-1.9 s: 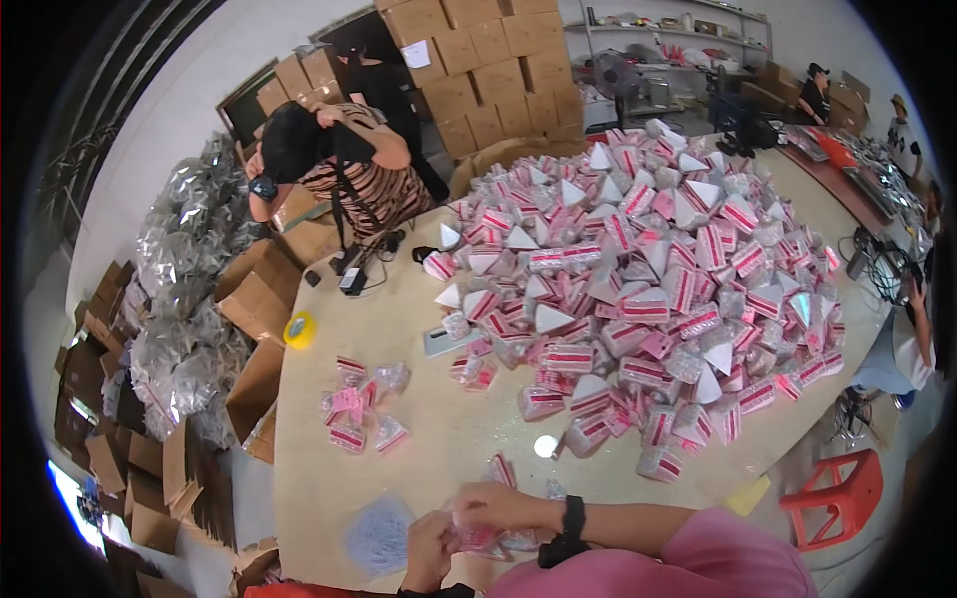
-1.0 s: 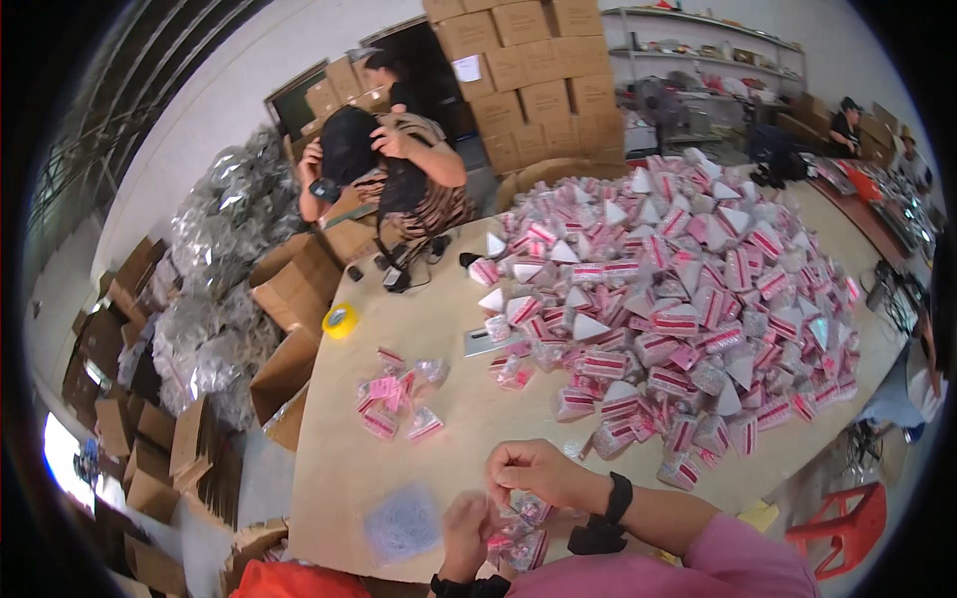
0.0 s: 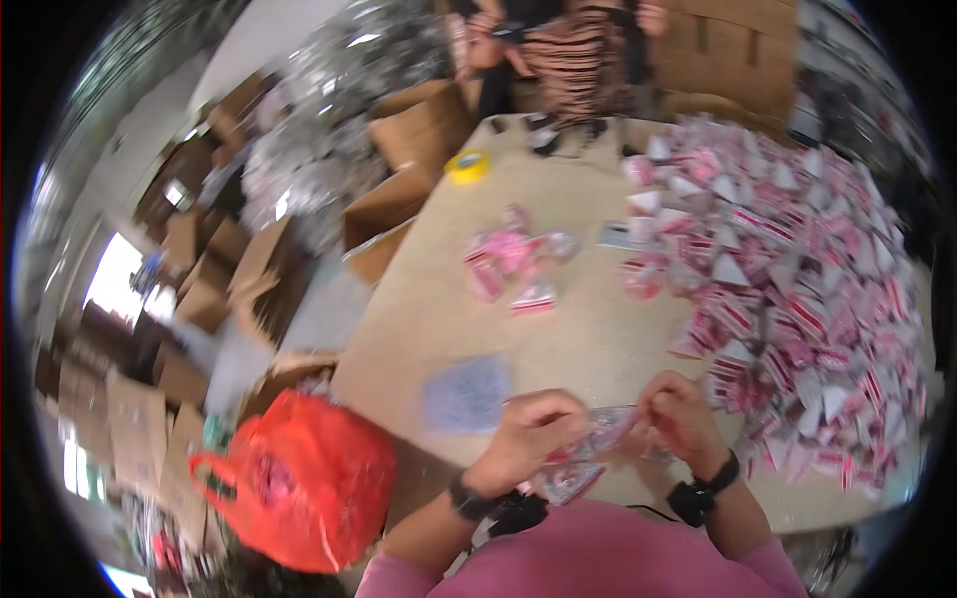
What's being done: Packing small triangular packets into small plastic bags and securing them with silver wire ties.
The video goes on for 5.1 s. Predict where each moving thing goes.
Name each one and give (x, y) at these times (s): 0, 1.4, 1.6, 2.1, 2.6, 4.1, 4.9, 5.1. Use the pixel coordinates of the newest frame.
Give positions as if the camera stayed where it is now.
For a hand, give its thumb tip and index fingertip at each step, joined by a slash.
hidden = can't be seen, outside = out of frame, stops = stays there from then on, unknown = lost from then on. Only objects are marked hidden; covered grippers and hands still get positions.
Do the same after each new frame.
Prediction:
bunch of pink-striped triangular packets: (583, 453) (454, 321) (458, 312) stops
triangular packet of colorful beads: hidden (655, 445) (655, 445) (655, 445) (654, 441) (633, 444) (612, 473) (616, 480)
left hand: (581, 422)/(578, 425) (414, 301)/(418, 303) (402, 329)/(407, 327) (417, 427)/(417, 415) (451, 407)/(456, 391) (626, 445)/(635, 429) (612, 455)/(615, 449) (615, 461)/(617, 462)
right hand: (655, 398)/(650, 398) (605, 464)/(602, 469) (589, 465)/(587, 470) (537, 455)/(535, 459) (637, 453)/(673, 436) (622, 476)/(661, 422) (639, 480)/(651, 450) (685, 448)/(702, 421)

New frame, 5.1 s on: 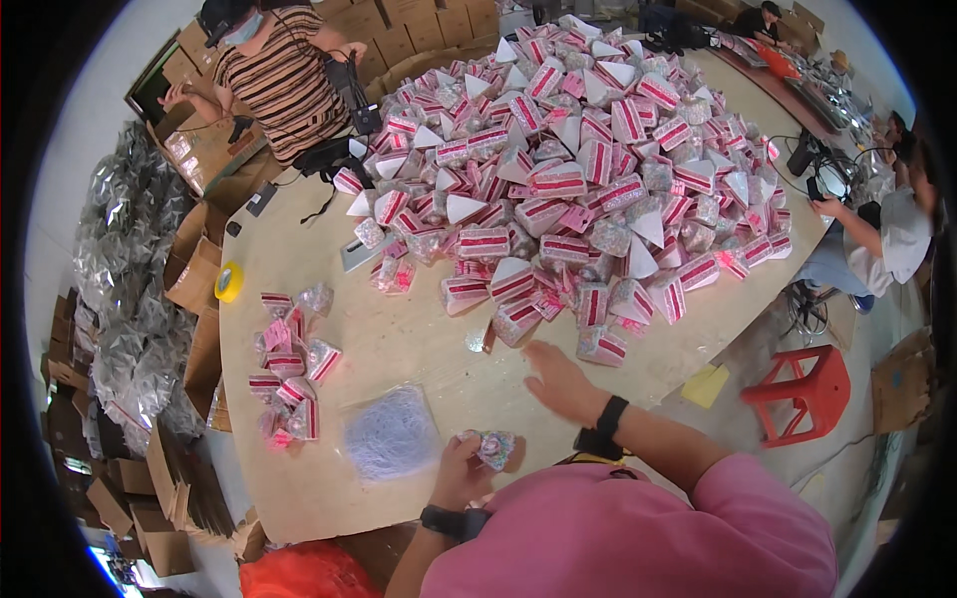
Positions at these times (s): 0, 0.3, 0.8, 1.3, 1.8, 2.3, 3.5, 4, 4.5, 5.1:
triangular packet of colorful beads: (495, 448) (499, 454) (506, 452) (509, 456) (510, 441) (507, 437) (488, 464) (493, 456) (499, 449) (471, 473)
pink paper tag: hidden (546, 306) (534, 350) (538, 349) stops
left hand: (475, 437)/(482, 435) (481, 439)/(489, 438) (485, 440)/(494, 439) (489, 443)/(497, 445) (492, 431)/(497, 431) (491, 418)/(494, 415) (470, 448)/(484, 447) (472, 444)/(481, 435) (479, 436)/(483, 433) (439, 475)/(446, 461)
right hand: (529, 381)/(526, 348) (548, 352)/(544, 322) (545, 391)/(535, 370) (530, 340)/(521, 318) (523, 447)/(502, 409) (513, 456)/(492, 411) (511, 429)/(513, 432) (503, 435)/(504, 441) (507, 449)/(494, 434) (470, 458)/(463, 458)

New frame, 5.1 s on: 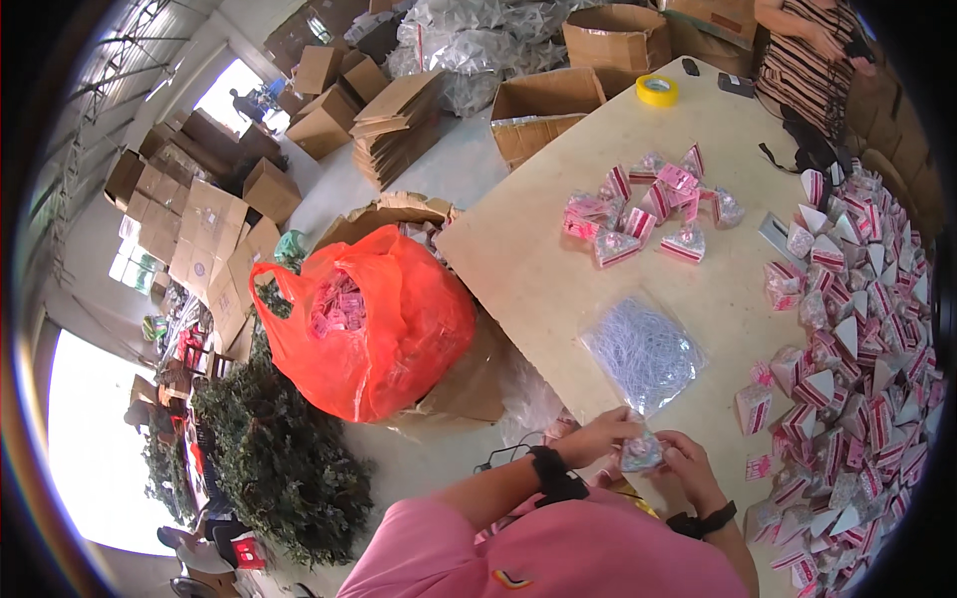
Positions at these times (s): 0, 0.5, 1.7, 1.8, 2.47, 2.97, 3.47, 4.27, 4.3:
triangular packet of colorful beads: (641, 451) (539, 414) hidden hidden hidden hidden hidden (529, 429) (531, 427)
left hand: (639, 427)/(646, 422) (529, 397)/(542, 392) (415, 415)/(428, 404) (419, 406)/(432, 397) (450, 393)/(461, 385) (479, 401)/(489, 393) (493, 408)/(502, 400) (522, 412)/(532, 402) (525, 409)/(534, 400)
right hand: (665, 451)/(657, 439) (589, 427)/(580, 423) (374, 354)/(378, 354) (372, 363)/(375, 364) (359, 340)/(362, 340) (363, 331)/(366, 326) (362, 315)/(364, 310) (584, 364)/(580, 354) (591, 369)/(586, 360)

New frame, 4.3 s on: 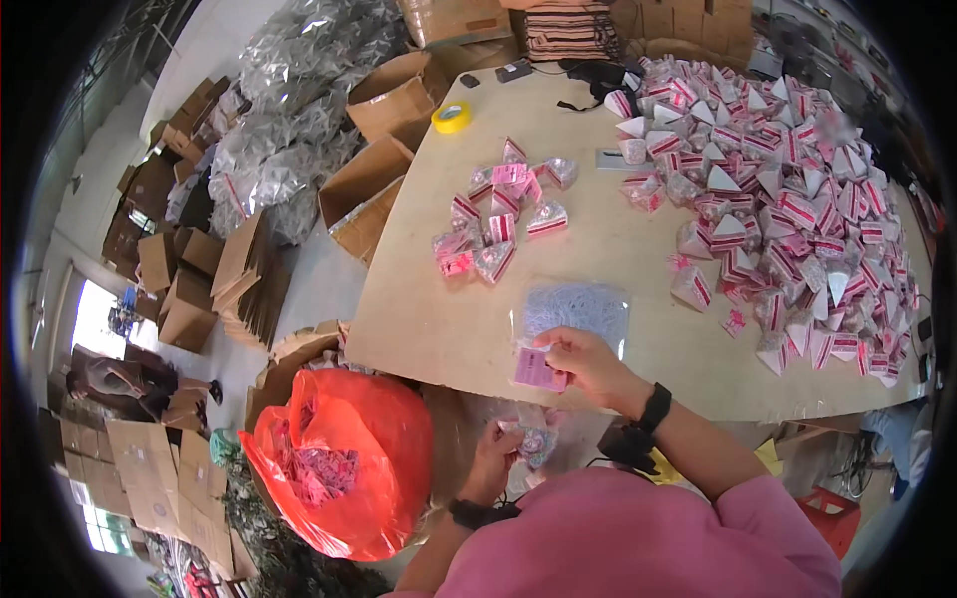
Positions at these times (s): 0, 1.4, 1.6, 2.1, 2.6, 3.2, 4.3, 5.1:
triangular packet of colorful beads: (535, 443) (590, 432) (588, 431) (571, 436) (415, 380) hidden hidden hidden
pink paper tag: (540, 369) (616, 384) (617, 389) (595, 401) (575, 403) (482, 411) hidden hidden
left hand: (519, 432)/(520, 421) (591, 394)/(589, 398) (580, 395)/(581, 400) (557, 401)/(561, 407) (383, 362)/(391, 358) (323, 353)/(326, 348) (501, 405)/(504, 398) (520, 334)/(510, 333)
right hand: (544, 355)/(535, 352) (621, 369)/(623, 370) (621, 374)/(622, 378) (597, 386)/(601, 390) (578, 389)/(582, 393) (488, 397)/(491, 403) (488, 384)/(485, 378) (679, 304)/(697, 277)

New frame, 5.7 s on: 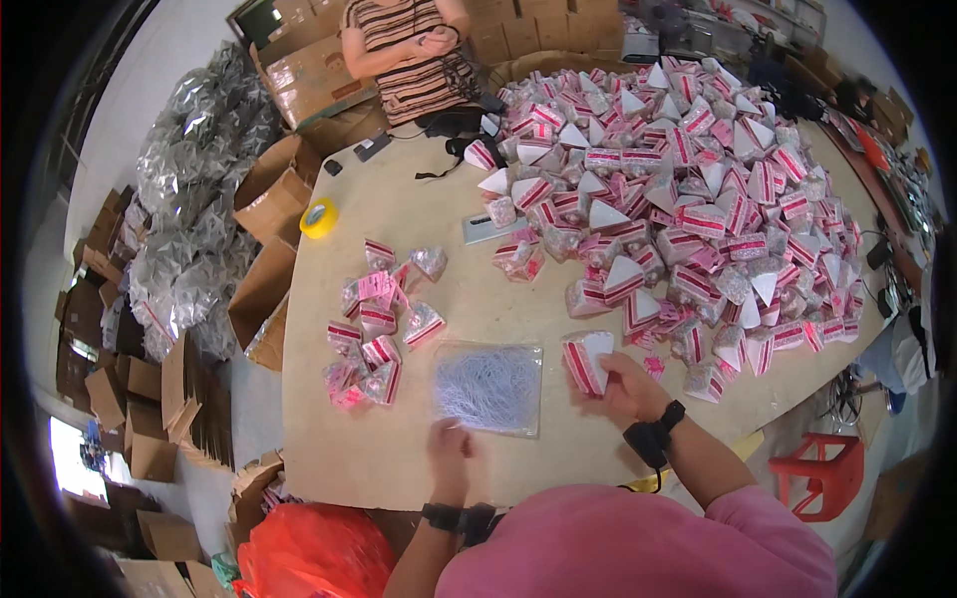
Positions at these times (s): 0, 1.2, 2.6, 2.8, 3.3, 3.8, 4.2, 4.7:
pink paper tag: hidden (513, 397) (549, 443) (554, 428) (544, 424) (530, 417) (538, 411) (544, 444)
pink-striped triangular packet: (588, 362) (543, 434) (570, 464) (575, 469) (568, 457) (564, 456) (560, 443) (546, 468)
pink-striped triangular packet: hidden (647, 310) (647, 310) (647, 310) (647, 310) (656, 315) (611, 426) (581, 466)
left hand: (460, 430)/(460, 421) (491, 389)/(532, 383) (533, 399)/(573, 407) (575, 449)/(585, 436) (562, 421)/(571, 433) (540, 408)/(557, 421) (511, 383)/(560, 401) (525, 400)/(563, 406)
right hand: (602, 358)/(581, 353) (643, 388)/(650, 363) (553, 430)/(552, 419) (553, 433)/(550, 417) (632, 356)/(639, 340) (656, 344)/(654, 338) (629, 419)/(627, 409) (546, 431)/(546, 418)

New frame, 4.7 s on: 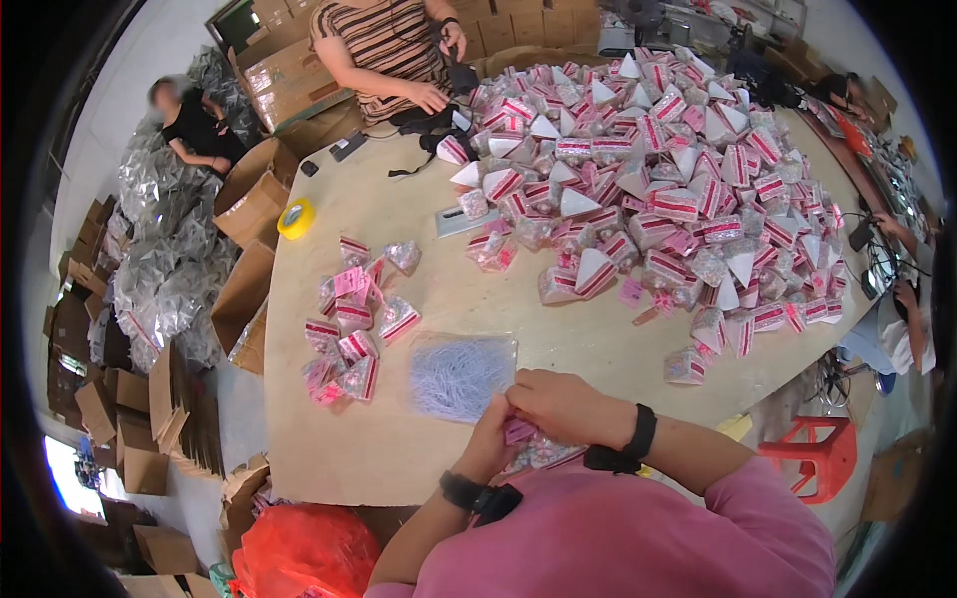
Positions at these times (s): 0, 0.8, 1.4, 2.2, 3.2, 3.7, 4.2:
pink paper tag: (519, 431) (495, 397) (507, 386) (494, 389) (464, 395) stops
pink-striped triangular packet: (523, 456) (540, 440) (533, 433) (525, 447) (511, 443) stops
pink-striped triangular packet: (555, 450) hidden hidden hidden (549, 415) (543, 418) (540, 418)
pink-striped triangular packet: hidden (655, 284) (582, 440) (562, 431) (558, 425) stops
pink-striped triangular packet: (594, 271) (594, 271) (594, 271) (594, 271) (600, 340) (593, 338) (597, 367)
left hand: (496, 387)/(536, 392) (509, 385)/(534, 388) (478, 364)/(528, 363) (518, 390)/(526, 378) (483, 390)/(494, 384) stops
right hand: (519, 417)/(519, 404) (653, 298)/(654, 293) (544, 393)/(542, 393) (518, 369)/(513, 363) (604, 317)/(609, 308) (594, 366)/(587, 331) (597, 343)/(610, 337)

